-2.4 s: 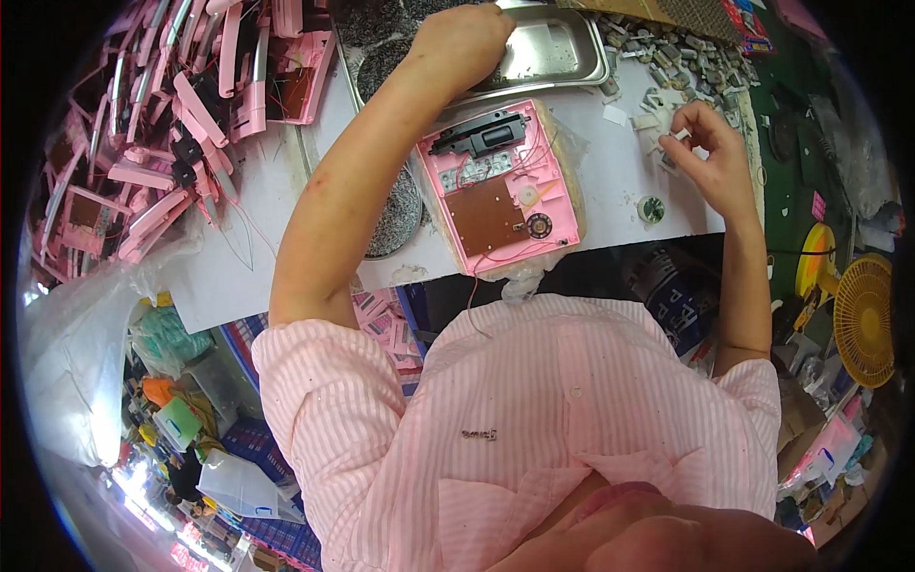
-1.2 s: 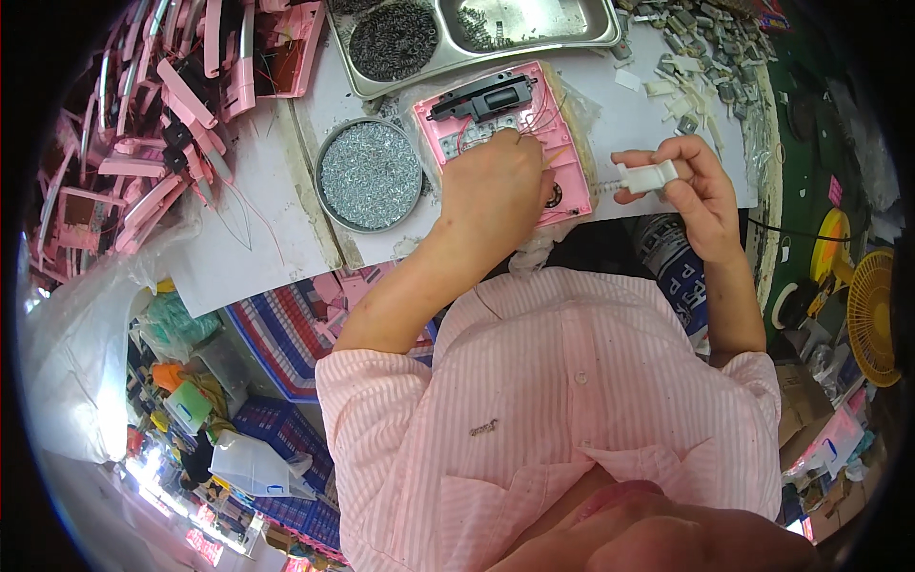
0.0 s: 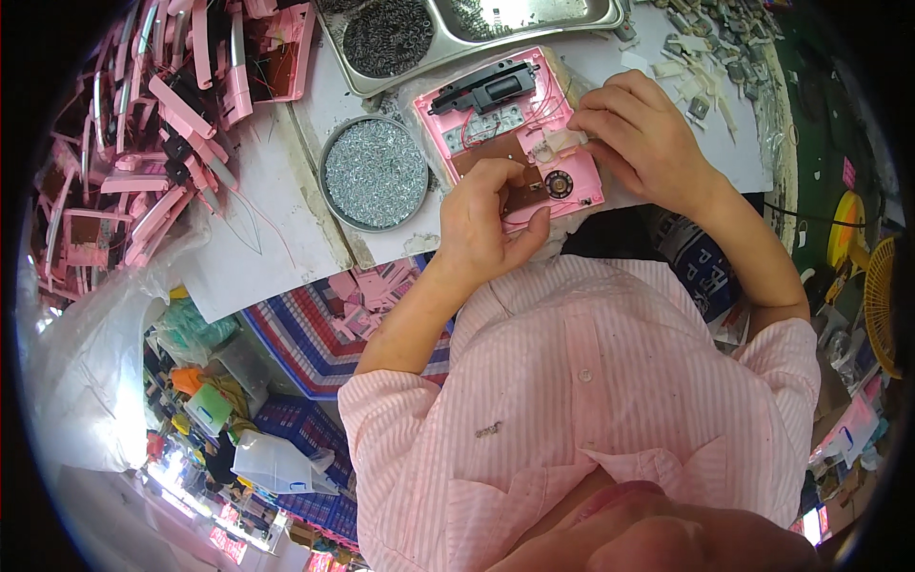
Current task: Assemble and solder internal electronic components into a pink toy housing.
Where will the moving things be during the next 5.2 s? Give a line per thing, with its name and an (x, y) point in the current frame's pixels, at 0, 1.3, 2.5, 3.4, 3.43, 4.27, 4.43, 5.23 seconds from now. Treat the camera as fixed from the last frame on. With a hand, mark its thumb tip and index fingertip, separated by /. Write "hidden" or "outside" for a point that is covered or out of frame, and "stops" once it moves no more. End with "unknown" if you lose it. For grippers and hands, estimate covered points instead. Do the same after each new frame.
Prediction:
small silver motor: hidden (674, 24) (753, 125) (682, 164) (679, 164) (624, 187) (622, 186) (604, 216)
small white plastic motor fitting: hidden hidden hidden hidden hidden (617, 206) (614, 204) (590, 214)
left hand: (540, 212)/(521, 169) (546, 203)/(550, 149) outside (565, 197)/(573, 183) (567, 200)/(575, 186) (604, 212)/(585, 160) (604, 214)/(585, 163) (585, 225)/(580, 214)
right hand: (591, 148)/(579, 119) (676, 24)/(688, 19) (745, 145)/(747, 100) (689, 179)/(678, 149) (689, 178)/(678, 149) (627, 210)/(610, 160) (623, 211)/(611, 160) (616, 230)/(606, 220)

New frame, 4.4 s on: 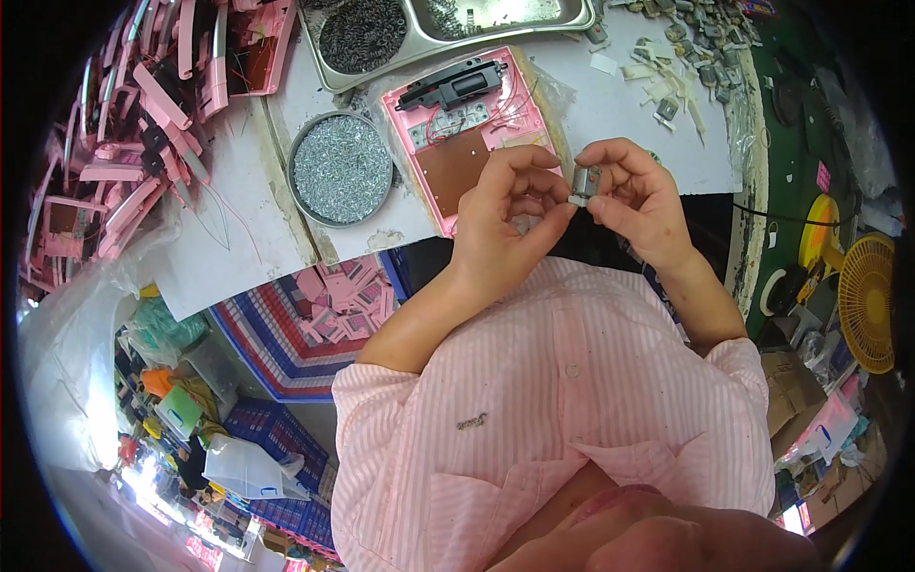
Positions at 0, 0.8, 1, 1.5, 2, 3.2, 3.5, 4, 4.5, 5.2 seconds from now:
small silver motor: (585, 182) (565, 211) (570, 204) (620, 174) (515, 104) hidden hidden hidden (516, 103) (516, 103)
small white plastic motor fitting: (576, 200) (552, 210) (557, 203) (608, 172) (500, 112) hidden hidden hidden hidden hidden
left hand: (566, 210)/(548, 159) (546, 221)/(542, 209) (543, 208)/(539, 196) (521, 122)/(513, 109) (451, 149)/(442, 148) (478, 135)/(468, 121) (460, 152)/(447, 146) (506, 149)/(509, 123) (486, 138)/(484, 131) (509, 130)/(501, 125)
right hand: (586, 207)/(575, 157) (578, 226)/(567, 215) (584, 214)/(575, 203) (616, 183)/(623, 157) (530, 110)/(521, 84) (506, 123)/(504, 110) (489, 127)/(482, 113) (527, 155)/(514, 138) (707, 121)/(714, 110) (844, 212)/(842, 202)

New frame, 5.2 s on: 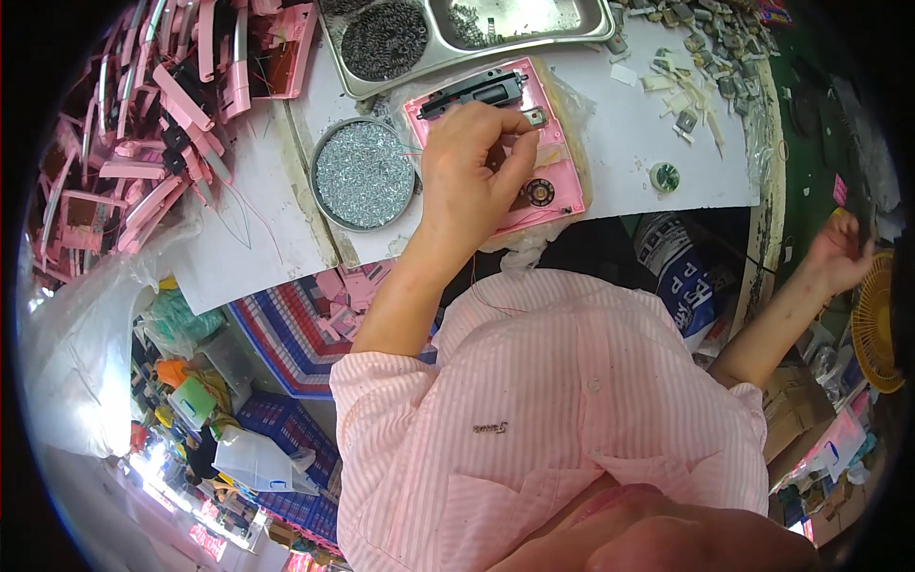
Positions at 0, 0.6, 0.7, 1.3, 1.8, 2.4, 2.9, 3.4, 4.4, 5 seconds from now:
black soldering iron: hidden (659, 176) (659, 176) (646, 179) (671, 171) (661, 170) (644, 165) (632, 170) (688, 155) (571, 88)
left hand: (533, 140)/(524, 134) (533, 129)/(528, 118) (533, 131)/(528, 120) (535, 129)/(531, 118) (535, 131)/(528, 121) (533, 127)/(525, 118) (532, 123)/(521, 114) (535, 123)/(522, 110) (447, 165)/(435, 145) (507, 133)/(498, 125)
right hand: (860, 232)/(858, 222) (639, 180)/(649, 154) (635, 179)/(645, 153) (628, 185)/(638, 160) (652, 177)/(666, 149) (641, 176)/(655, 149) (622, 172)/(635, 147) (619, 172)/(627, 150) (668, 159)/(684, 136) (539, 120)/(533, 55)

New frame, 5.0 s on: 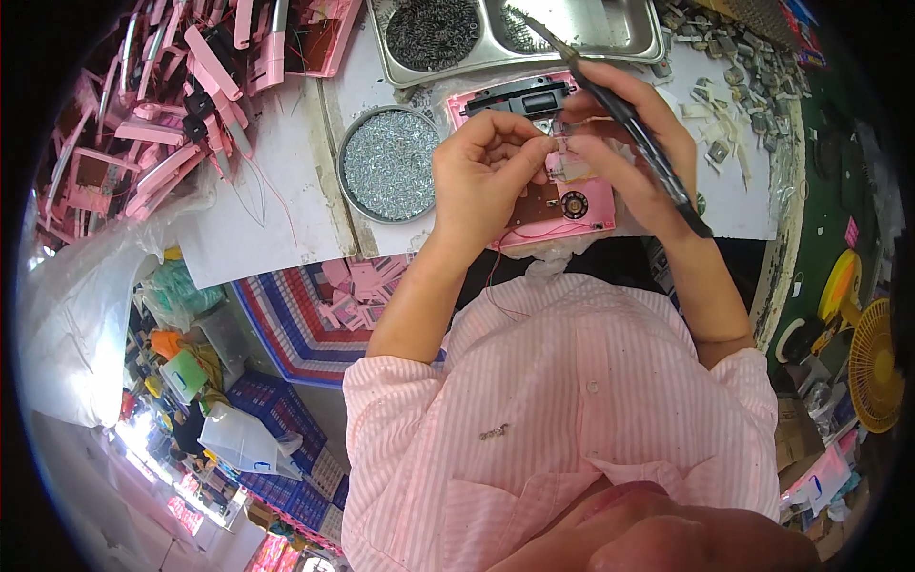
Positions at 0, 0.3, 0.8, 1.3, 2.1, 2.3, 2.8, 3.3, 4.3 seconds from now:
black soldering iron: (618, 107) (606, 97) (676, 154) (656, 174) (657, 163) (665, 158) (651, 152) (648, 152) (709, 188)
left hand: (547, 142)/(538, 133) (543, 139)/(539, 130) (526, 138)/(516, 132) (522, 133)/(510, 131) (523, 133)/(511, 131) (523, 132)/(512, 130) (525, 130)/(512, 127) stops
right hand: (583, 134)/(584, 69) (561, 131)/(566, 53) (658, 156)/(658, 118) (634, 178)/(627, 146) (640, 173)/(627, 140) (651, 166)/(634, 135) (631, 155)/(613, 127) (626, 157)/(608, 127) (712, 207)/(706, 170)

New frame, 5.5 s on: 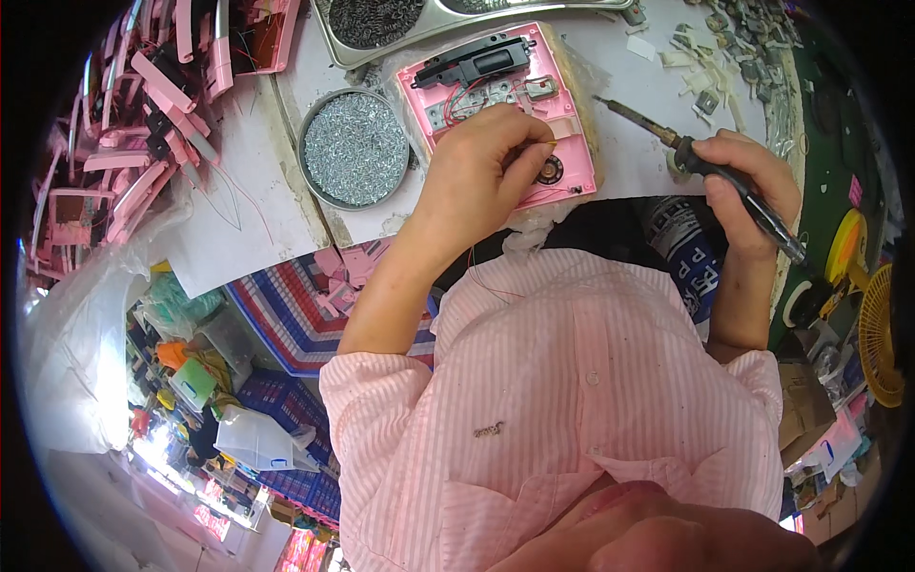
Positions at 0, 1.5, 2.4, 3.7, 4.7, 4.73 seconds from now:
white plastic latch: (562, 127) (562, 127) (562, 127) (562, 127) (539, 135) (541, 134)
black soldering iron: (708, 164) (682, 197) (677, 202) hidden hidden hidden
left hand: (545, 153)/(543, 144) (537, 168)/(554, 149) (527, 186)/(553, 155) (530, 177)/(540, 160) (504, 109)/(507, 94) (499, 113)/(502, 99)
right hand: (706, 180)/(699, 143) (676, 208)/(662, 177) (662, 210)/(651, 184) (667, 154)/(665, 132) (554, 88)/(572, 80) (552, 86)/(570, 79)

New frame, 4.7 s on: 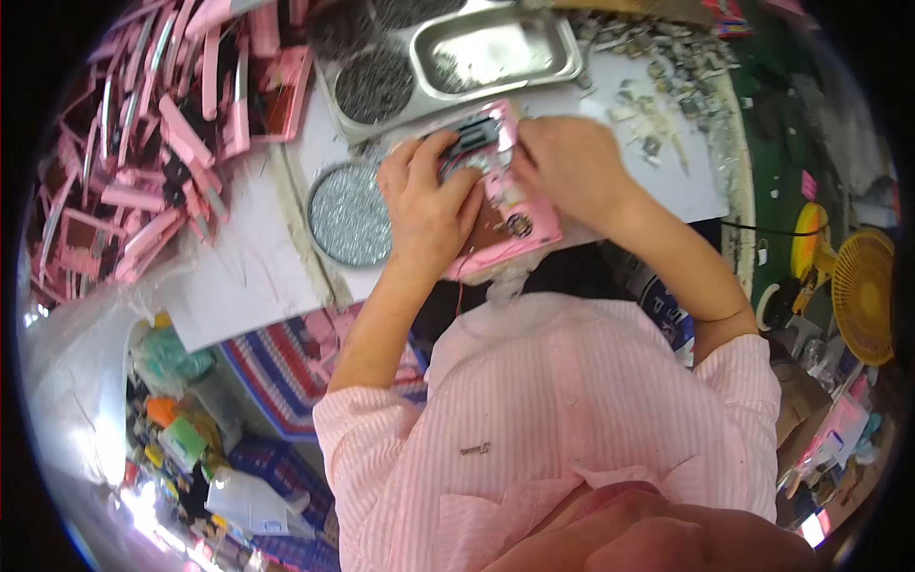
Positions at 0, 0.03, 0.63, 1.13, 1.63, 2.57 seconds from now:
left hand: (480, 177)/(481, 164) (476, 181)/(477, 168) (491, 219)/(491, 175) (464, 256)/(480, 189) (454, 271)/(470, 220) (477, 249)/(489, 184)
right hand: (519, 155)/(533, 146) (517, 153)/(532, 145) (539, 162)/(546, 157) outside unknown

